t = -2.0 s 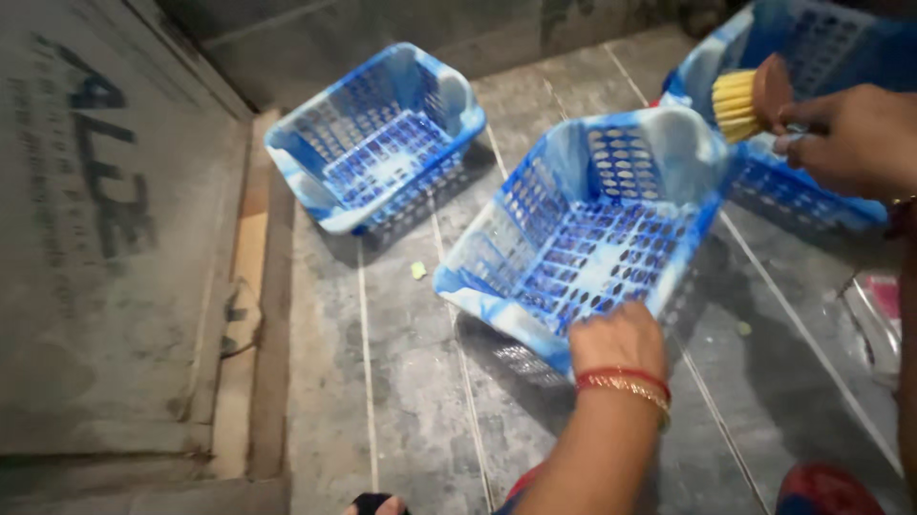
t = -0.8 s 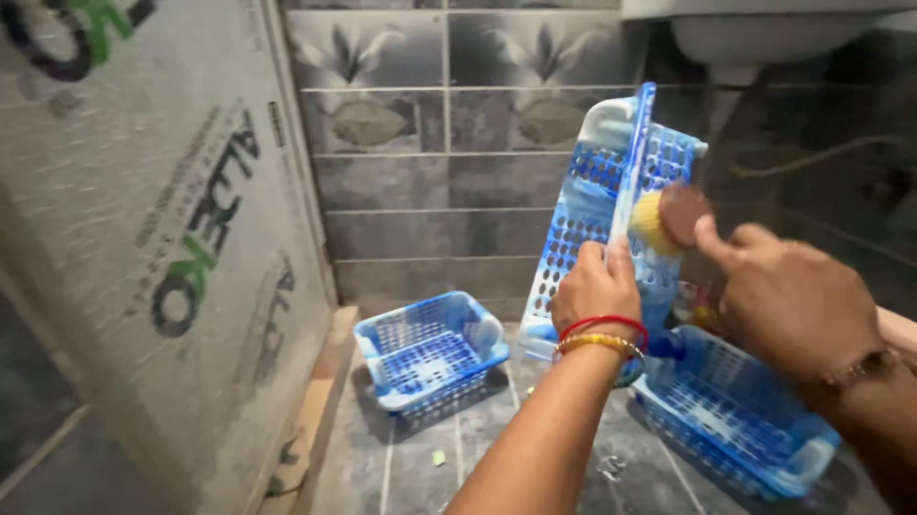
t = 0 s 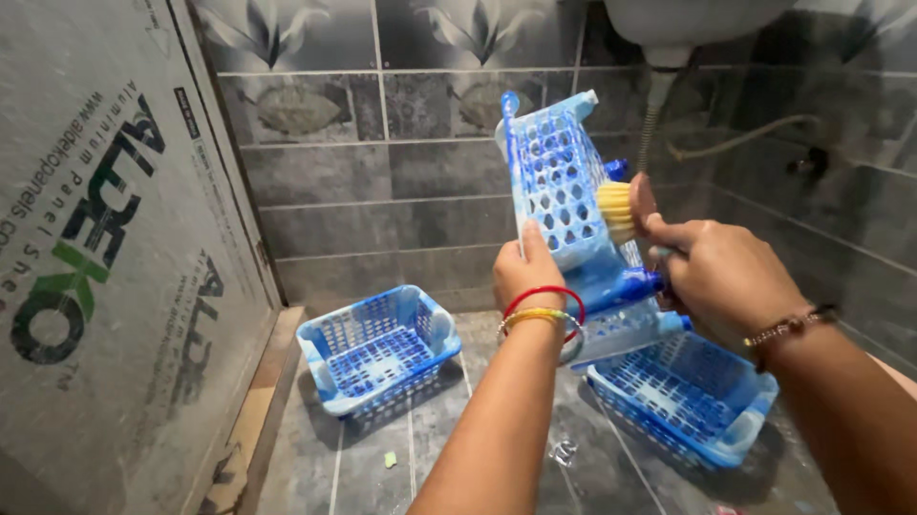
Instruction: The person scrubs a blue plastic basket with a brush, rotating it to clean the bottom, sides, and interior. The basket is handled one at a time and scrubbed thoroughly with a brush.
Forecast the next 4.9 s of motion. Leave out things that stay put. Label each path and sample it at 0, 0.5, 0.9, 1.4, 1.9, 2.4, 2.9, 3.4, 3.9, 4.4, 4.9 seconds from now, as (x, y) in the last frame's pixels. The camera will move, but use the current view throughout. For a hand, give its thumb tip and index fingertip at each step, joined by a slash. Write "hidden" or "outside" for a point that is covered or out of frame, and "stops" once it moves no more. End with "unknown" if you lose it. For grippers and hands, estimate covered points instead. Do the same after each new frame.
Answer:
blue plastic basket: (580, 226) (596, 221) (582, 204) (601, 206) (620, 227) (632, 244) (587, 244) (582, 243) (589, 272) (601, 272) (635, 307)
pink scrub brush with yellow bristles: (630, 209) (652, 217) (642, 214) (683, 230) (721, 214) (702, 184) (632, 206) (657, 198) (666, 189) (656, 198) (672, 200)
left hand: (533, 221)/(539, 248) (523, 217)/(536, 248) (509, 214)/(529, 235) (512, 214)/(528, 244) (518, 224)/(534, 248) (535, 232)/(550, 255) (537, 227)/(544, 259) (579, 252)/(560, 272) (597, 270)/(576, 290) (591, 272)/(572, 292) (605, 274)/(590, 296)
right hand: (668, 257)/(657, 232) (703, 277)/(675, 245) (697, 281)/(673, 239) (709, 275)/(692, 238) (733, 252)/(723, 221) (712, 233)/(711, 209) (679, 272)/(656, 233) (698, 264)/(671, 216) (701, 255)/(679, 201) (686, 268)/(663, 215) (700, 269)/(678, 219)

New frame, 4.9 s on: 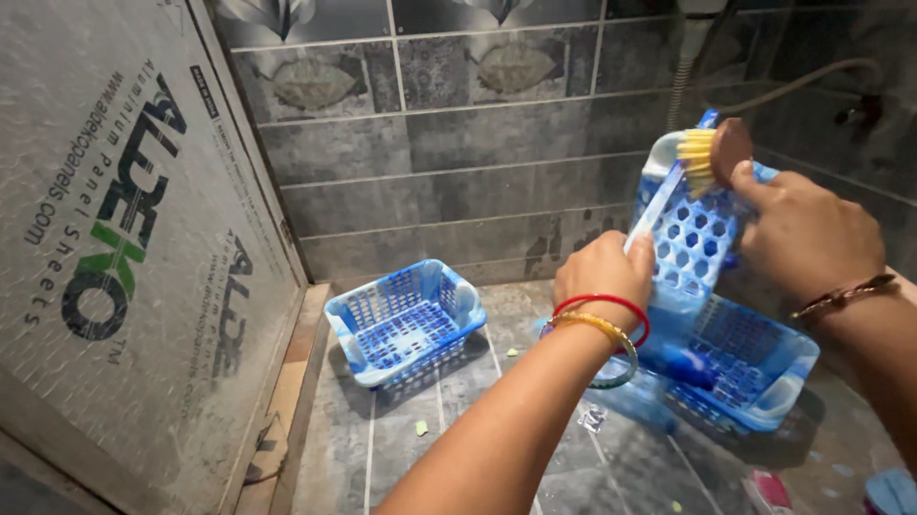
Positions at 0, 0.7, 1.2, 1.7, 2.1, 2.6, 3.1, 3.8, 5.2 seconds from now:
blue plastic basket: (673, 272) (643, 300) (630, 310) (635, 315) (595, 347) (645, 447) (630, 451) (623, 452) (623, 451)
pink scrub brush with yellow bristles: (719, 154) (658, 219) (673, 226) (703, 258) (690, 311) (623, 464) (608, 458) (568, 469) (600, 499)
left hand: (642, 237)/(623, 261) (602, 243)/(591, 265) (601, 244)/(589, 268) (652, 327)/(609, 299) (581, 381)/(587, 371) (612, 503)/(610, 511) outside outside outside
right hand: (748, 230)/(725, 176) (725, 279)/(681, 229) (730, 278)/(697, 250) (743, 304)/(715, 280) (737, 346)/(717, 326) (663, 481)/(655, 478) (652, 484)/(643, 474) (602, 484)/(604, 482) (644, 512)/(647, 514)

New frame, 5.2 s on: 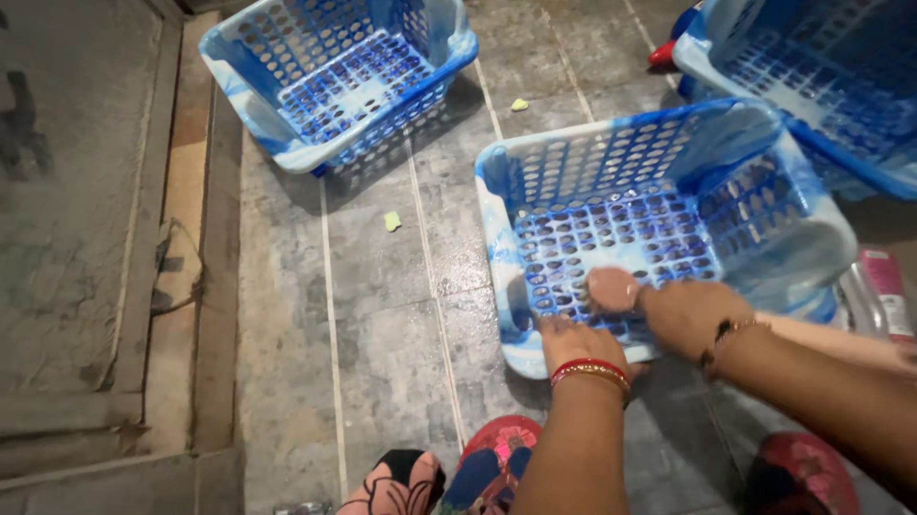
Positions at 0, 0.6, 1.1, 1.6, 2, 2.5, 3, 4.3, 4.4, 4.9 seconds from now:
pink scrub brush with yellow bristles: (613, 290) (673, 243) (663, 221) (672, 215) (594, 243) (596, 246) (589, 257) (684, 241) (657, 288) (663, 278)
left hand: (649, 367)/(587, 338) (658, 371)/(587, 341) (638, 371)/(589, 337) (649, 369)/(591, 330) (648, 366)/(594, 328) (650, 361)/(591, 320) (629, 353)/(586, 314) (626, 358)/(590, 328) stops
right hand: (673, 303)/(672, 302) (669, 261)/(672, 265) (694, 247)/(697, 251) (658, 222)/(661, 228) (632, 262)/(636, 265) (637, 263)/(646, 268) (637, 278)/(639, 279) (708, 267)/(713, 273) (694, 298)/(699, 304) (688, 300)/(692, 303)

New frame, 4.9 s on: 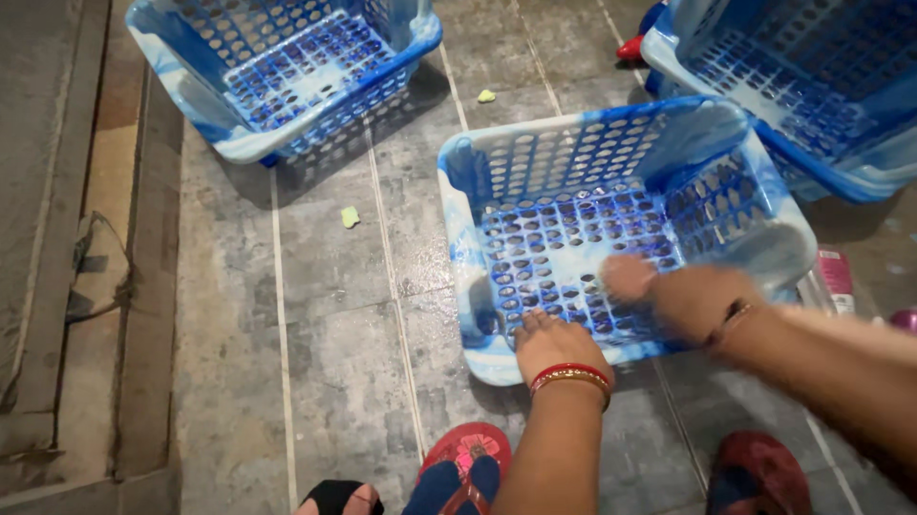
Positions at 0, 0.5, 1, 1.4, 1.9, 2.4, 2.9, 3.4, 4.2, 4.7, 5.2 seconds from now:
blue plastic basket: (619, 236) (622, 237) (579, 197) (587, 178) (587, 124) (692, 126) (686, 132) (700, 120) (699, 128) (701, 131) (693, 133)
pink scrub brush with yellow bristles: (628, 279) (640, 268) (633, 207) (634, 224) (618, 211) (590, 259) (617, 238) (585, 259) (618, 247) (605, 223) (638, 208)
left hand: (592, 355)/(556, 326) (596, 354)/(556, 324) (490, 279)/(493, 254) (595, 267)/(551, 280) (540, 219)/(507, 213) (553, 244)/(509, 197) (547, 241)/(506, 184) (563, 239)/(517, 182) (562, 249)/(523, 189) (574, 253)/(530, 194) (575, 260)/(530, 197)
right hand: (652, 303)/(656, 304) (663, 291)/(668, 293) (664, 232)/(675, 230) (692, 259)/(668, 239) (656, 262)/(659, 234) (624, 300)/(625, 301) (652, 273)/(652, 267) (622, 292)/(612, 282) (661, 282)/(658, 273) (614, 255)/(619, 249) (645, 240)/(645, 232)

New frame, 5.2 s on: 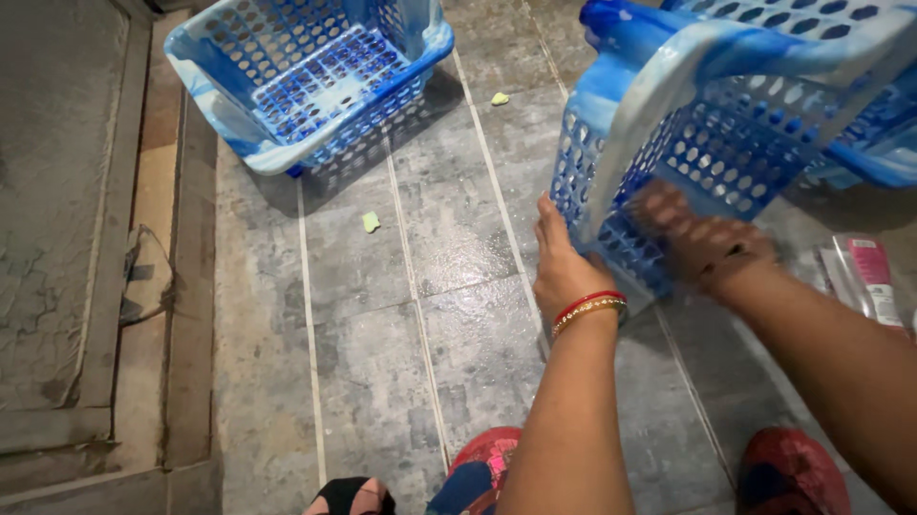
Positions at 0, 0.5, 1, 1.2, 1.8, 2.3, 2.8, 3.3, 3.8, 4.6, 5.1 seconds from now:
pink scrub brush with yellow bristles: (659, 207) (691, 216) (671, 234) (617, 266) (705, 243) (701, 268) (637, 294) (645, 248) (694, 214) (697, 215) (652, 248)
right hand: (667, 240)/(667, 232) (676, 248)/(665, 217) (682, 265)/(680, 249) (668, 307)/(664, 294) (719, 284)/(719, 277) (736, 311)/(738, 309) (695, 324)/(680, 307) (685, 286)/(685, 277) (692, 265)/(697, 246) (675, 263)/(685, 261) (689, 283)/(692, 277)

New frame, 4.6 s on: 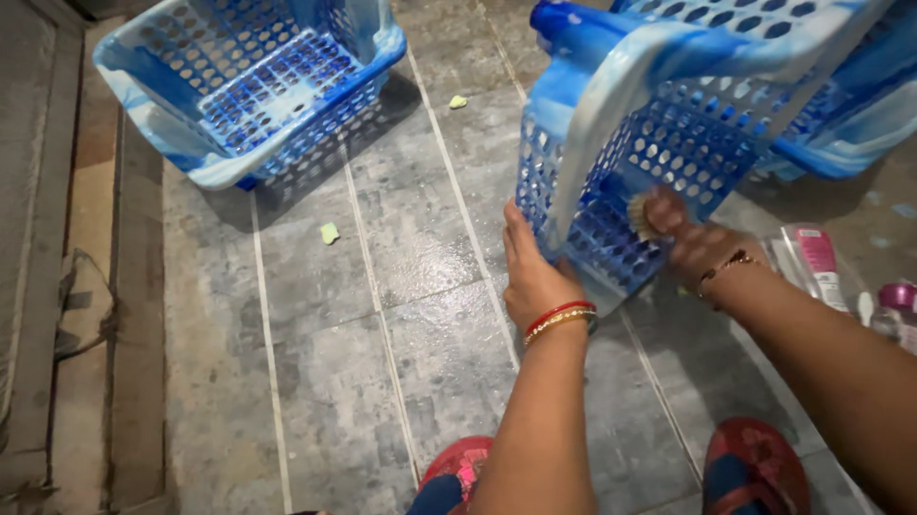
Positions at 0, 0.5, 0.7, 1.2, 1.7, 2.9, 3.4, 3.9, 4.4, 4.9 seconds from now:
blue plastic basket: (671, 129) (668, 134) (670, 133) (671, 132) (669, 130) (677, 136) (678, 131) (606, 140) (557, 164) (586, 150)
pink scrub brush with yellow bristles: (658, 213) (616, 248) (611, 255) (680, 235) (647, 256) (640, 206) (596, 233) (642, 205) (591, 224) (634, 188)
left hand: (562, 263)/(507, 205) (564, 262)/(502, 205) (567, 261)/(509, 204) (566, 264)/(509, 203) (562, 258)/(505, 201) (568, 265)/(512, 204) (571, 259)/(510, 206) (551, 243)/(499, 234) (545, 245)/(482, 266) (462, 244)/(464, 236)
right hand: (640, 261)/(649, 259) (653, 281)/(657, 274) (658, 297)/(649, 279) (700, 283)/(703, 272) (693, 295)/(698, 287) (647, 231)/(647, 221) (615, 262)/(612, 251) (657, 254)/(669, 240) (639, 297)/(631, 247) (685, 258)/(675, 226)

